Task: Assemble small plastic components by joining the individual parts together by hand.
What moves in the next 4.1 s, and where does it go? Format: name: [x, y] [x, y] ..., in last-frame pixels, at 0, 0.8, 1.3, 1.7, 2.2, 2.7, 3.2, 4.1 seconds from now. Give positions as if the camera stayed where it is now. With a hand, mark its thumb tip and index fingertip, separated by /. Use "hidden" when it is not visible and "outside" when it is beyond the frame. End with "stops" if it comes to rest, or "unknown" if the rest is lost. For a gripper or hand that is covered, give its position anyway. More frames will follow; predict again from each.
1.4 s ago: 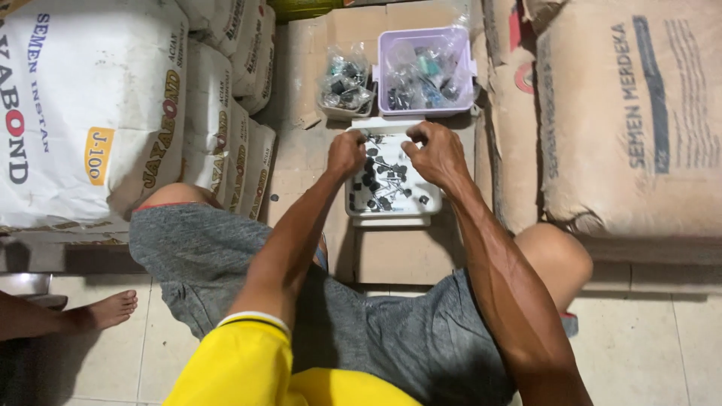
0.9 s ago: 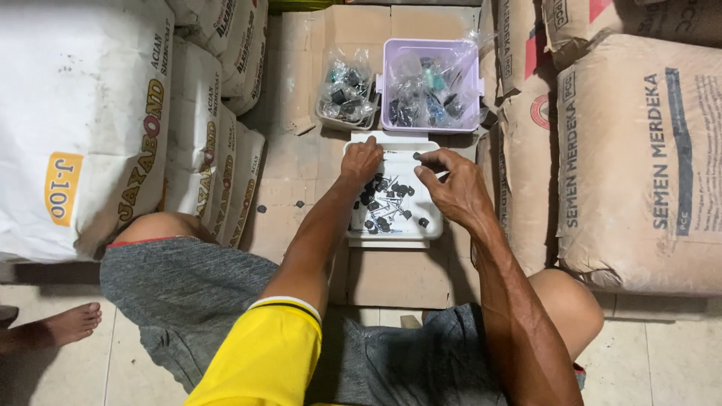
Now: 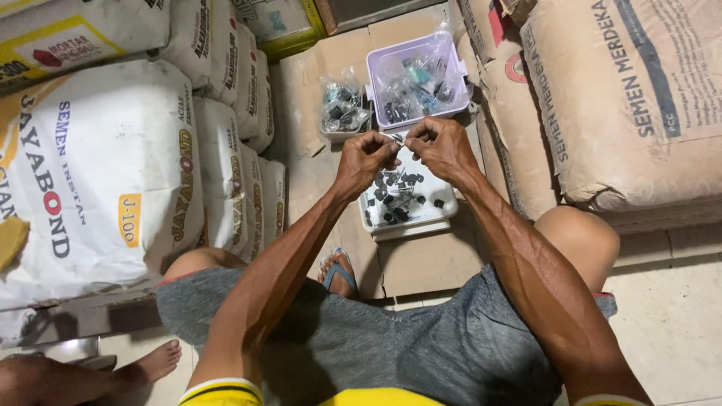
metal nail with round cap head: [390, 136] [386, 132] [375, 141] [375, 146] [384, 149] [385, 153] [385, 163] hidden
small black washer: [400, 140] [389, 143] [382, 145] [376, 148] [384, 151] [386, 155] hidden hidden
left hand: [397, 144]/[394, 144] [388, 136]/[383, 137] [375, 143]/[371, 145] [378, 149]/[374, 148] [385, 158]/[381, 156] [383, 163]/[381, 161] [382, 171]/[383, 172] [379, 179]/[383, 181]
right hand: [412, 143]/[409, 140] [404, 145]/[401, 145] [386, 156]/[387, 157] [384, 148]/[382, 140] [391, 153]/[389, 150] [397, 146]/[395, 145] [385, 159]/[382, 152] [386, 173]/[385, 169]

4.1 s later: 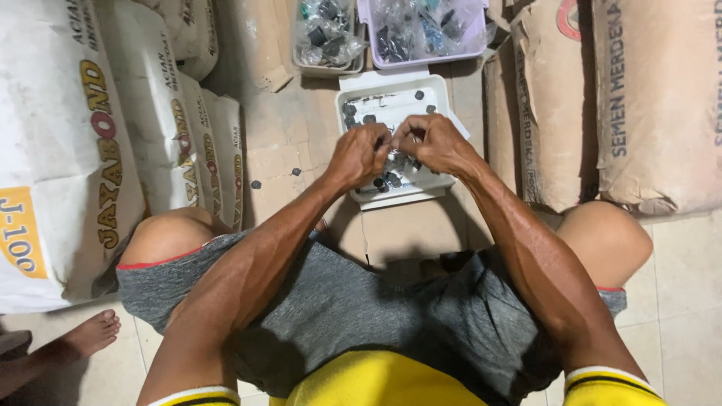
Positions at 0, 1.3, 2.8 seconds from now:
small black washer: hidden [365, 123] [391, 122]
left hand: [381, 150]/[386, 153] [374, 147]/[376, 139] [387, 121]/[387, 123]
right hand: [397, 148]/[396, 143] [402, 166]/[402, 163] [405, 109]/[423, 69]

